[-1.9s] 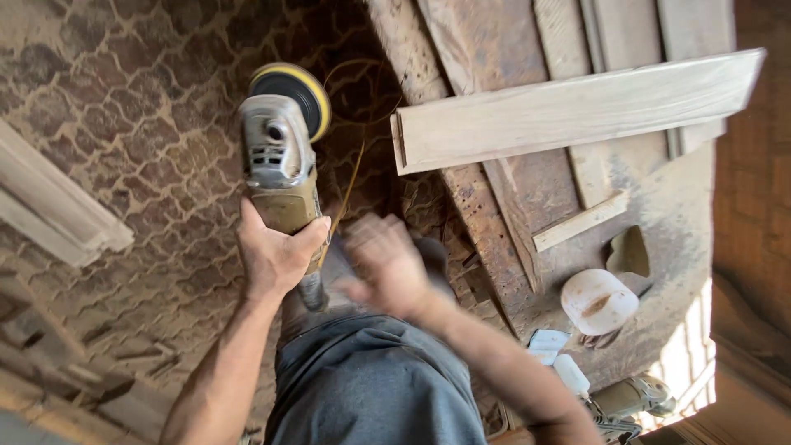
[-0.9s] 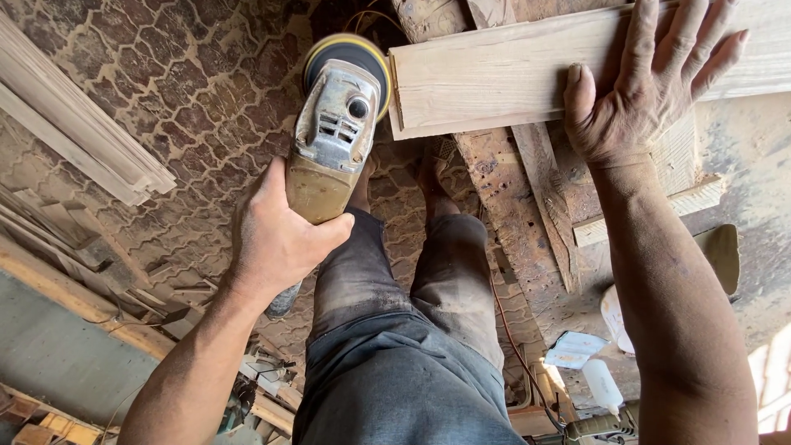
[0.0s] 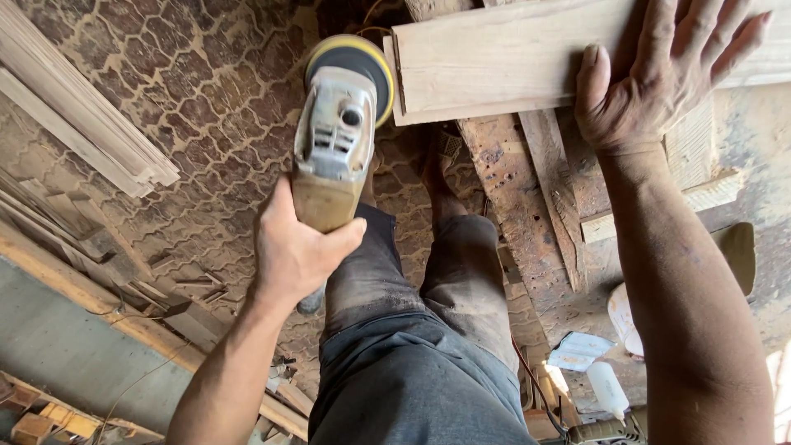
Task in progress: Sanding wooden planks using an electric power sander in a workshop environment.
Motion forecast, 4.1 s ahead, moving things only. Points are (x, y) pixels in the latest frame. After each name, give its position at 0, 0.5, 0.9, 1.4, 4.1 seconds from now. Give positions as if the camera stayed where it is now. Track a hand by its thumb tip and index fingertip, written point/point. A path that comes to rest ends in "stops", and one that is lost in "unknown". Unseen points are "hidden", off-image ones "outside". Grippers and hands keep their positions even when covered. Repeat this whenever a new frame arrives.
electric sander with yellow disc: (334, 155) (331, 138) (335, 143) (343, 164) (354, 213)
left hand: (356, 225)/(318, 190) (356, 203)/(318, 160) (359, 211)/(322, 166) (363, 230)/(329, 196) (347, 242)/(383, 203)

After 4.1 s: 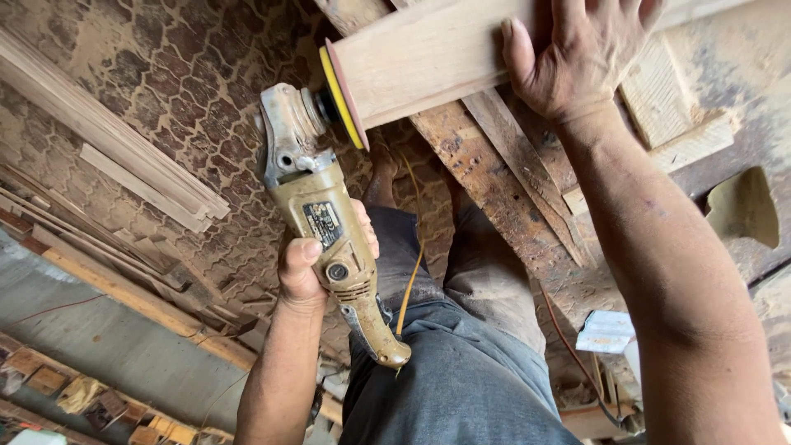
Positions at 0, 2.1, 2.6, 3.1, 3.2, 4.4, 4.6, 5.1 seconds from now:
electric sander with yellow disc: (319, 216) hidden hidden hidden (68, 101) (55, 52) outside (585, 159)
short wooden plank: hidden hidden hidden outside outside (649, 25) (702, 51) outside

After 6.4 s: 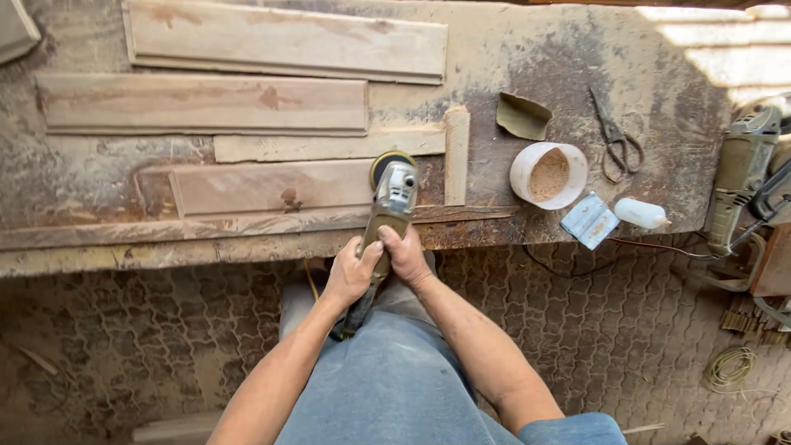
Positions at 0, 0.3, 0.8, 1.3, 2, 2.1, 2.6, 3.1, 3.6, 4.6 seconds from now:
electric sander with yellow disc: (388, 216) (313, 212) (257, 223) (383, 205) (270, 216) (317, 216) (352, 212) (226, 234) (353, 218) (223, 226)
left hand: (376, 245)/(370, 248) (309, 249)/(313, 250) (249, 252)/(270, 257) (368, 236)/(360, 239) (260, 250)/(276, 249) (302, 249)/(308, 249) (333, 250)/(332, 250) (220, 267)/(246, 267) (340, 251)/(334, 251) (224, 265)/(247, 265)
right hand: (379, 231)/(374, 221) (308, 232)/(313, 215) (247, 243)/(263, 226) (372, 219)/(365, 219) (260, 236)/(267, 219) (306, 232)/(308, 220) (348, 234)/(347, 225) (218, 258)/(229, 238) (346, 239)/(341, 233) (214, 252)/(225, 239)

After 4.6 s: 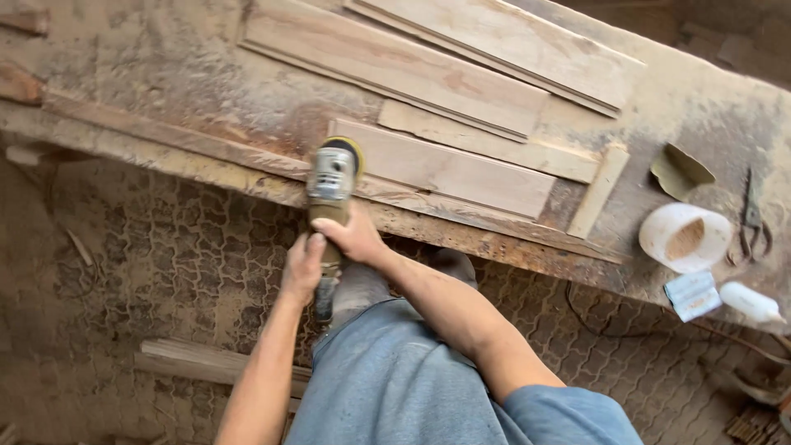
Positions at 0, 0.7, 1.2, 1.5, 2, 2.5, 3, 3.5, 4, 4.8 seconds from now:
electric sander with yellow disc: (330, 201) (439, 220) (415, 214) (501, 238) (310, 351) (258, 385) (275, 354) (327, 298) (325, 307) (325, 305)
short wooden plank: (441, 168) (441, 168) (441, 168) (441, 168) (396, 186) (393, 185) (472, 191) (466, 179) (466, 170) (453, 150)
left hand: (326, 240)/(333, 243) (419, 254)/(408, 256) (404, 245)/(401, 246) (490, 293)/(467, 263) (342, 365)/(318, 334) (282, 397)/(258, 375) (299, 372)/(279, 345) (347, 330)/(314, 312) (339, 328)/(329, 302) (316, 316)/(344, 296)
right hand: (322, 226)/(326, 214) (423, 242)/(416, 234) (409, 236)/(407, 215) (488, 260)/(480, 241) (413, 198)/(430, 163) (419, 204)/(443, 202) (463, 215)/(469, 234) (462, 183)/(467, 139) (458, 172)/(461, 129) (443, 155)/(442, 111)

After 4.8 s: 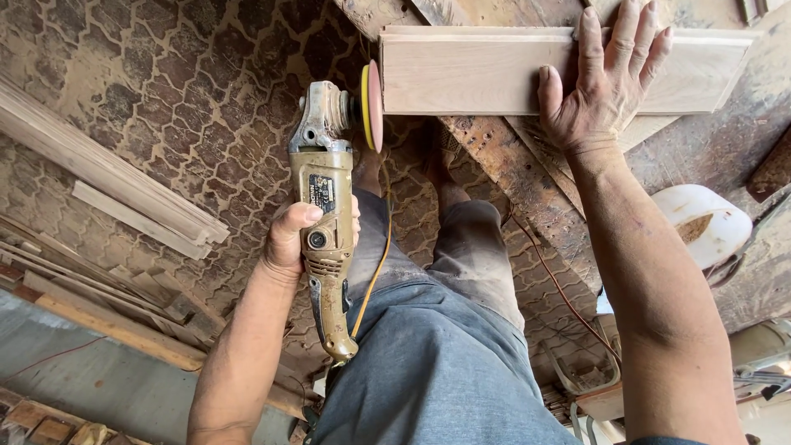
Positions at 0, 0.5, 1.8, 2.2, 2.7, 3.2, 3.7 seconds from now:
electric sander with yellow disc: (325, 198) (329, 199) (325, 167) (334, 164) (330, 167) (338, 167) (305, 198)
left hand: (314, 211)/(350, 195) (319, 213)/(353, 198) (346, 206)/(312, 169) (354, 203)/(325, 169) (353, 202)/(327, 172) (360, 201)/(334, 170) (330, 227)/(305, 192)
right hand: (549, 71)/(590, 10) (556, 73)/(595, 10) (561, 79)/(605, 17) (565, 80)/(604, 18) (564, 80)/(601, 19) (566, 79)/(602, 20) (549, 58)/outside

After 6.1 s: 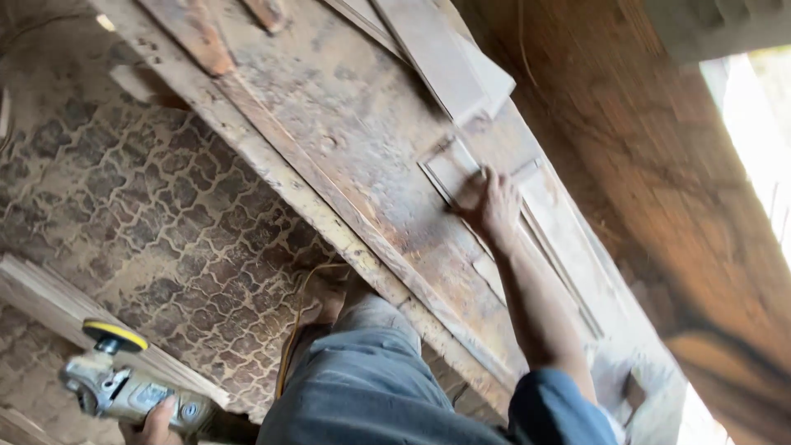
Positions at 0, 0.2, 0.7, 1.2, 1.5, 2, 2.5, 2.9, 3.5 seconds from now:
electric sander with yellow disc: hidden (136, 344) (124, 303) (160, 304) (175, 314) (323, 294) (485, 315) (514, 328) (512, 324)
wooden plank with reddish streak: (501, 235) (497, 216) (468, 243) (490, 255) (494, 273) (480, 263) stops
right hand: (445, 210)/(486, 162) (455, 177)/(480, 162) (414, 205)/(407, 182) (466, 220)/(460, 203) (483, 272)/(507, 267) (328, 341)/(319, 302) (490, 332)/(478, 312) (522, 345)/(510, 325) (511, 329)/(497, 318)

